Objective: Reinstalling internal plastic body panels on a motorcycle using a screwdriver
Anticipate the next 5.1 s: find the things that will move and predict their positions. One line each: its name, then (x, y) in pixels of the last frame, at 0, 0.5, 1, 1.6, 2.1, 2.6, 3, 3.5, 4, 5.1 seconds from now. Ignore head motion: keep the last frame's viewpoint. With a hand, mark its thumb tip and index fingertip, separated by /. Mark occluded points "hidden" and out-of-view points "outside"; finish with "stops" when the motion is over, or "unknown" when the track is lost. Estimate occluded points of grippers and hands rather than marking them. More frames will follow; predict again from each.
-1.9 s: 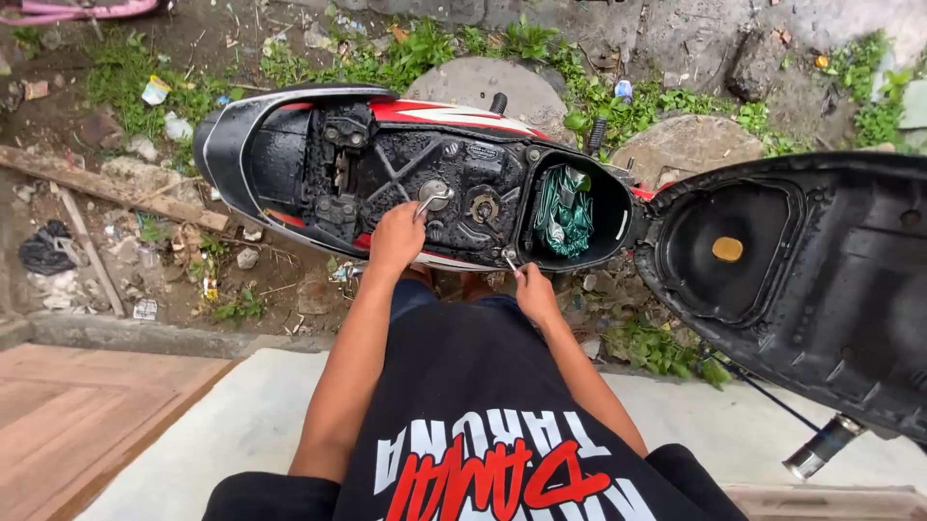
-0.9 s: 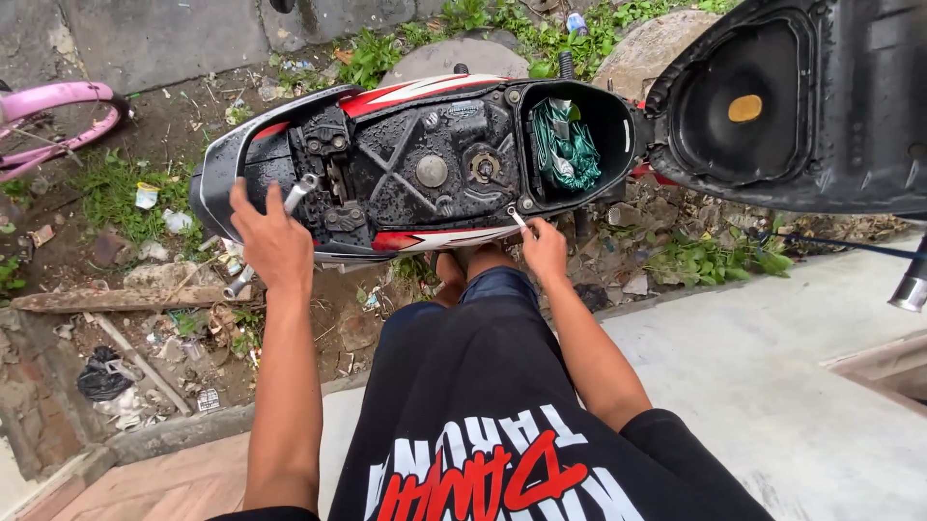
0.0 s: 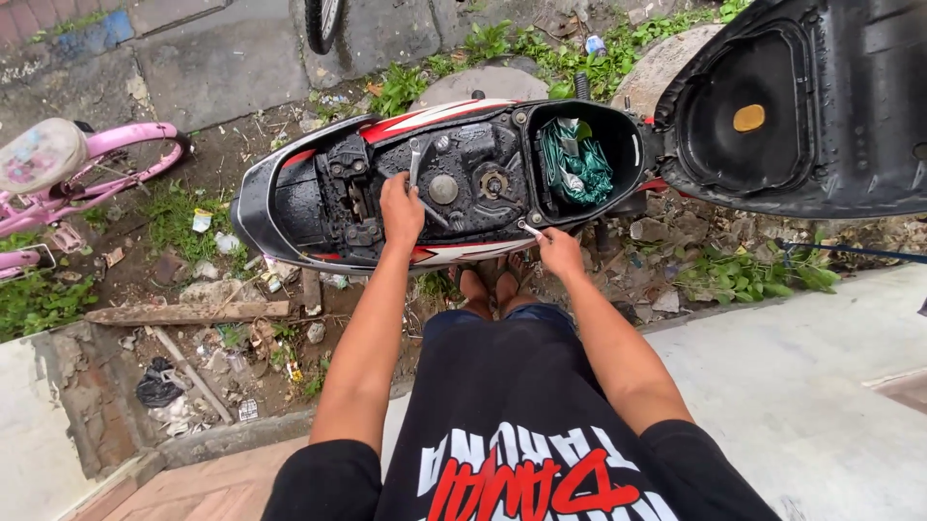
left hand: (410, 187)/(408, 176) (430, 215)/(420, 186) (392, 246)/(381, 221) (296, 215)/(237, 201) (302, 220)/(239, 205) (276, 219)/(239, 214) (277, 221)/(237, 215) (273, 224)/(231, 211) (277, 222)/(236, 210) (284, 224)/(229, 213)
right hand: (536, 239)/(537, 237) (544, 239)/(541, 238) (545, 236)/(544, 244) (536, 235)/(548, 254) (537, 234)/(546, 250) (532, 230)/(546, 257) (522, 238)/(546, 255) (514, 244)/(542, 251) (516, 243)/(544, 252) (533, 226)/(555, 250)

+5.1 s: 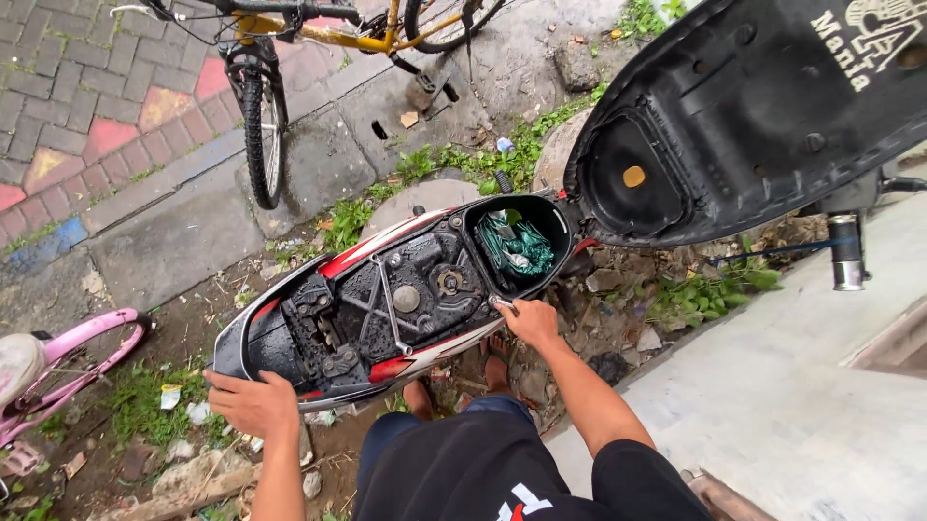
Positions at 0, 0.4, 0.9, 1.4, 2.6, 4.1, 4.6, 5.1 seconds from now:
short silver wrench: (508, 305) (515, 333) (516, 311) (504, 301) (506, 296) (493, 306) stops
left hand: (260, 372)/(204, 377) (297, 368)/(242, 363) (293, 370)/(240, 364) (291, 373)/(244, 361) (307, 361)/(277, 352) (303, 361)/(274, 349) (305, 363)/(282, 346) (321, 369)/(307, 346)
right hand: (497, 305)/(523, 321) (516, 334)/(516, 348) (514, 307)/(511, 316) (507, 302)/(507, 305) (505, 298)/(505, 292) (488, 308)/(503, 308) (489, 311)/(501, 327) (491, 311)/(500, 326)

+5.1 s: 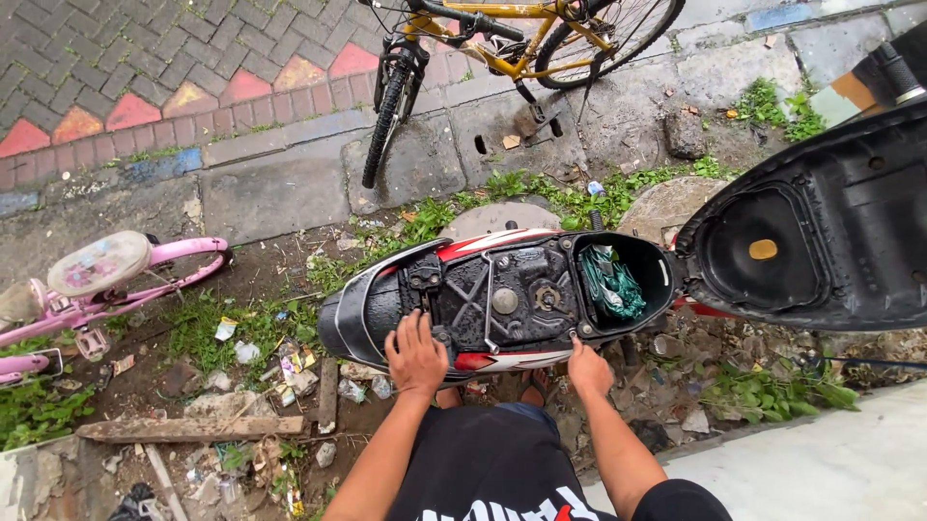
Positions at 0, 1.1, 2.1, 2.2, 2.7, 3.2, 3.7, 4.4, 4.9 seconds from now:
short silver wrench: (575, 339) (574, 338) (570, 348) (571, 348) (572, 347) (575, 348) (623, 352) (616, 282) (562, 241)
left hand: (428, 340)/(425, 315) (439, 356)/(438, 329) (463, 362)/(461, 330) (463, 361)/(462, 330) (465, 359)/(464, 330) (465, 350)/(462, 324) (450, 334)/(444, 316) (440, 328)/(435, 315) (439, 322)/(434, 311)
right hand: (578, 338)/(579, 355) (574, 339)/(576, 354) (547, 350)/(572, 363) (547, 348)/(572, 363) (547, 350)/(572, 366) (568, 346)/(576, 362) (627, 352)/(623, 365) (615, 280)/(615, 287) (560, 240)/(565, 232)

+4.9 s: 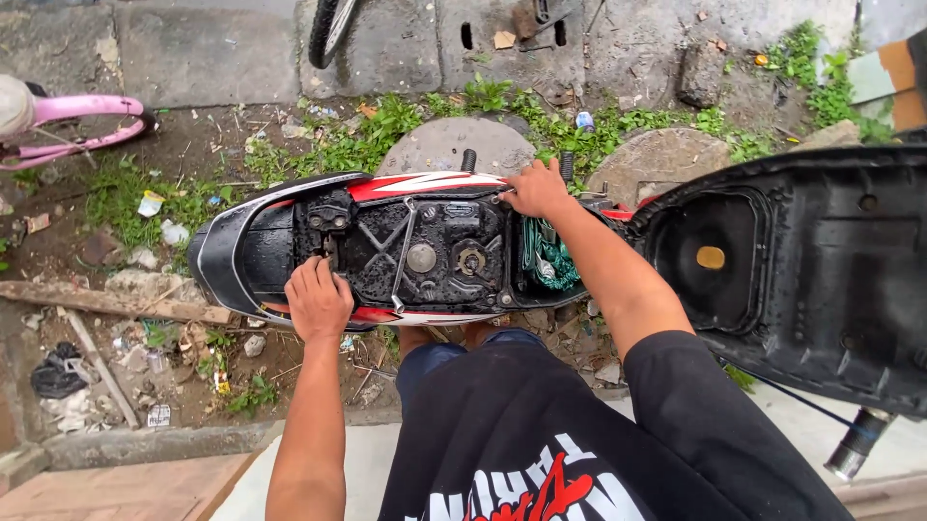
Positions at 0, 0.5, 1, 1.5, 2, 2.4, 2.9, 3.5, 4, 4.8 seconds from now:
long silver ring wrench: (403, 256) (403, 256) (403, 256) (403, 256) (403, 256) (403, 256) (403, 256) (403, 256) (398, 248) (409, 300)
short silver wrench: (504, 195) (500, 192) (501, 192) (500, 192) (503, 191) (515, 176) (507, 298) (524, 300) (536, 329) (495, 355)
left hand: (331, 274)/(325, 263) (333, 270)/(326, 258) (333, 270)/(327, 257) (335, 269)/(329, 256) (334, 269)/(327, 256) (333, 270)/(327, 258) (333, 271)/(325, 258) (344, 271)/(336, 265) (399, 268)/(391, 259) (406, 325)/(410, 315)
right hand: (501, 195)/(511, 184) (496, 193)/(505, 182) (499, 192)/(511, 182) (497, 192)/(511, 181) (497, 194)/(510, 183) (513, 180)/(517, 182) (513, 307)/(509, 302) (522, 315)/(522, 306) (529, 348)/(532, 336) (494, 373)/(496, 358)

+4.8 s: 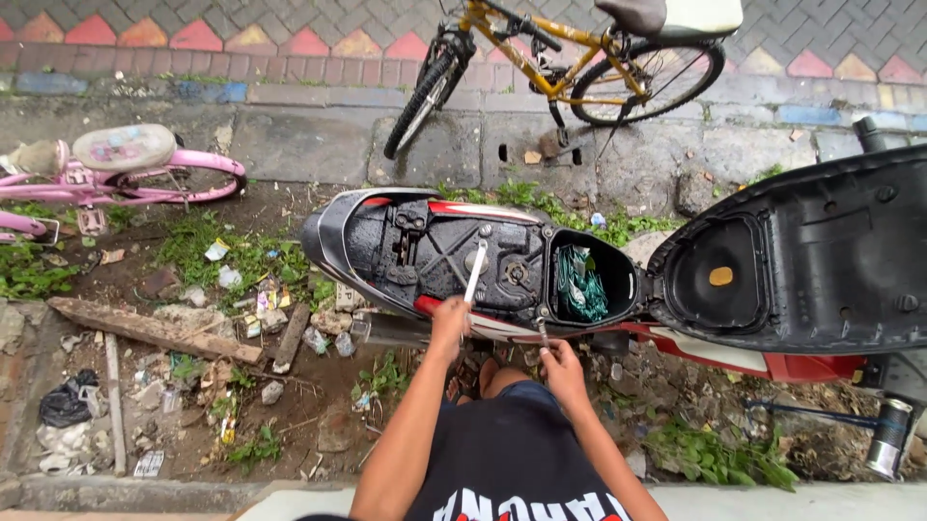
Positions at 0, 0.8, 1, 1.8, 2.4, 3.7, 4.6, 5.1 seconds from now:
long silver ring wrench: (472, 287) (433, 301) (409, 303) (387, 347) (383, 368) (438, 250) (438, 264) (437, 274)
short silver wrench: (545, 337) (652, 272) hidden hidden hidden hidden hidden hidden
black hinged motorcycle seat: (804, 258) (804, 258) (804, 258) (775, 220) (558, 237) (521, 257) stops
left hand: (468, 306)/(470, 303) (439, 314)/(449, 327) (414, 313)/(426, 330) (389, 349)/(406, 361) (394, 371)/(407, 380) (443, 259)/(435, 266) (440, 277)/(431, 279) (440, 285)/(429, 282)
right hand: (545, 350)/(544, 344) (642, 279)/(649, 263) unknown

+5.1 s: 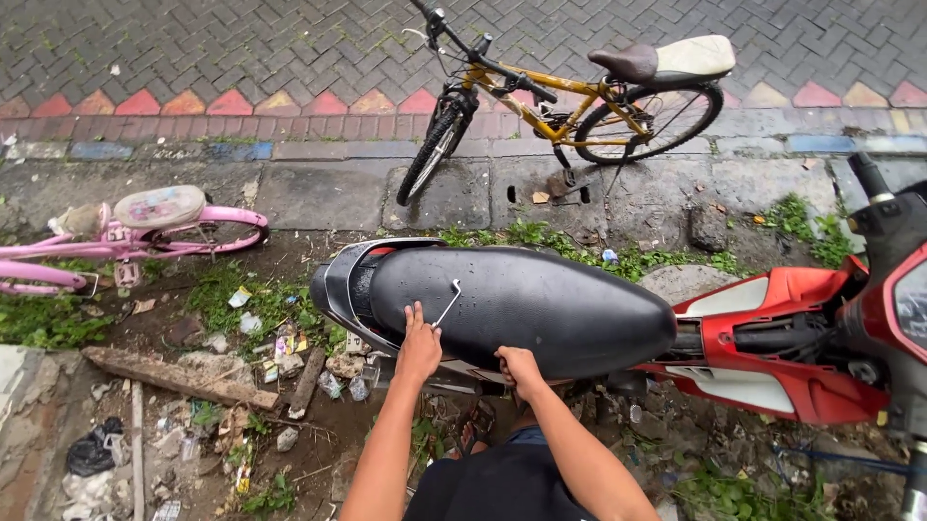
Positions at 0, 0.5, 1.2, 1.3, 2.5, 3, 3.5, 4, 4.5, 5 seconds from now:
long silver ring wrench: (437, 321) (438, 320) (474, 336) (487, 341) (466, 356) (548, 358) (537, 340) (570, 317) (599, 310) (584, 309)
short silver wrench: hidden hidden hidden hidden (497, 364) (576, 362) (642, 329) (618, 309) (617, 334) hidden
left hand: (440, 332)/(430, 329) (438, 333)/(427, 329) (488, 347)/(473, 357) (502, 352)/(491, 366) (470, 377)/(473, 380) (547, 382)/(543, 389) (533, 347)/(532, 369) (575, 324)/(576, 336) (602, 326)/(604, 340) (591, 318)/(595, 328)
right hand: (498, 354)/(503, 360) (529, 361)/(529, 371) (520, 348)/(522, 350) (512, 352)/(515, 354) (516, 345)/(514, 357) (550, 367)/(546, 373) (629, 329)/(618, 332) (617, 330)/(608, 336) (632, 349)/(625, 360) (644, 347)/(635, 348)

